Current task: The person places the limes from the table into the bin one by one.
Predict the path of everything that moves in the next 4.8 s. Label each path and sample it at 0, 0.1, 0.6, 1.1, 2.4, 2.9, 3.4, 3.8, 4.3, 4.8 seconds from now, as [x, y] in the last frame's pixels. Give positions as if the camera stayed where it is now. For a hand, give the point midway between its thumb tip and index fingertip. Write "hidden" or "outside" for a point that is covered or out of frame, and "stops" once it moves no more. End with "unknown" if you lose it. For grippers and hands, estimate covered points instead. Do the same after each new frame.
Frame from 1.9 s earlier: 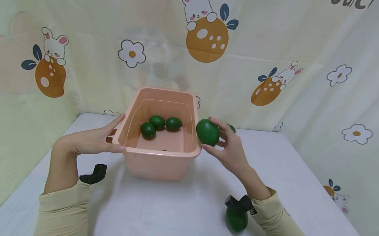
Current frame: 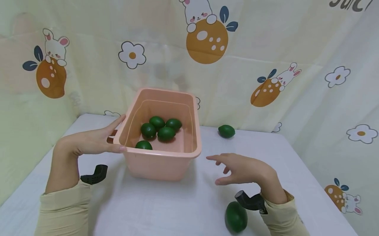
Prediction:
green lime: [236, 217] [236, 217] [236, 217] [240, 222] [222, 161] [227, 129] [190, 121] [188, 120] [172, 150] [172, 150]
right hand: [215, 168] [215, 176] [207, 195] [224, 214] [223, 156] [229, 126] [193, 121] [194, 120] [199, 118] [226, 113]

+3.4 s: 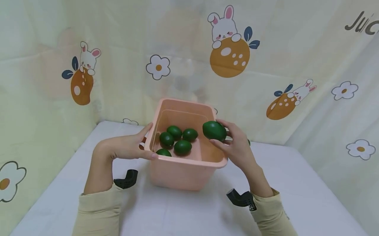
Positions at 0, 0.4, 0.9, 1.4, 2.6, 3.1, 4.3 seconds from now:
green lime: [214, 130] [212, 129] [197, 158] stops
green lime: [249, 142] [249, 142] [249, 142] [249, 142] [241, 144] [239, 144] [242, 151]
right hand: [218, 130] [219, 129] [223, 128] [246, 124] [246, 145] [243, 142] [245, 149]

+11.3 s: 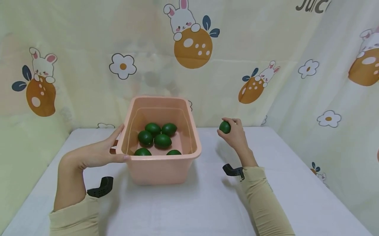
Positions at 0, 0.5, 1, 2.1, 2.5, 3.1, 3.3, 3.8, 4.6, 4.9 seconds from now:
green lime: [225, 127] [226, 126] [227, 124] [229, 122] [229, 121] [229, 119] [229, 119] [228, 117] [225, 118] [224, 119]
right hand: [226, 124] [226, 123] [227, 121] [229, 118] stops

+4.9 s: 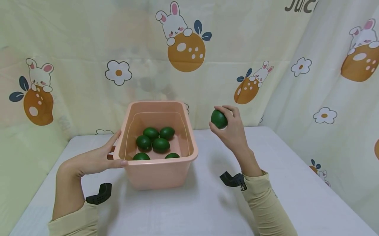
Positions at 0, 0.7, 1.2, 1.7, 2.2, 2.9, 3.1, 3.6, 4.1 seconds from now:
green lime: [219, 119] [214, 121] [211, 122] [208, 124] [206, 126] [203, 127] stops
right hand: [218, 116] [213, 118] [209, 120] [207, 122] [204, 123] [201, 125] stops

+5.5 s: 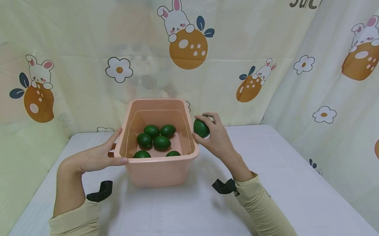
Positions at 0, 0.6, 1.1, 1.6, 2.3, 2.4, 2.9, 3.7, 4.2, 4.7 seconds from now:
green lime: [201, 128] [201, 129] [200, 129] [200, 129] [200, 129] [200, 129] [199, 129] [196, 131] [192, 134] [191, 135]

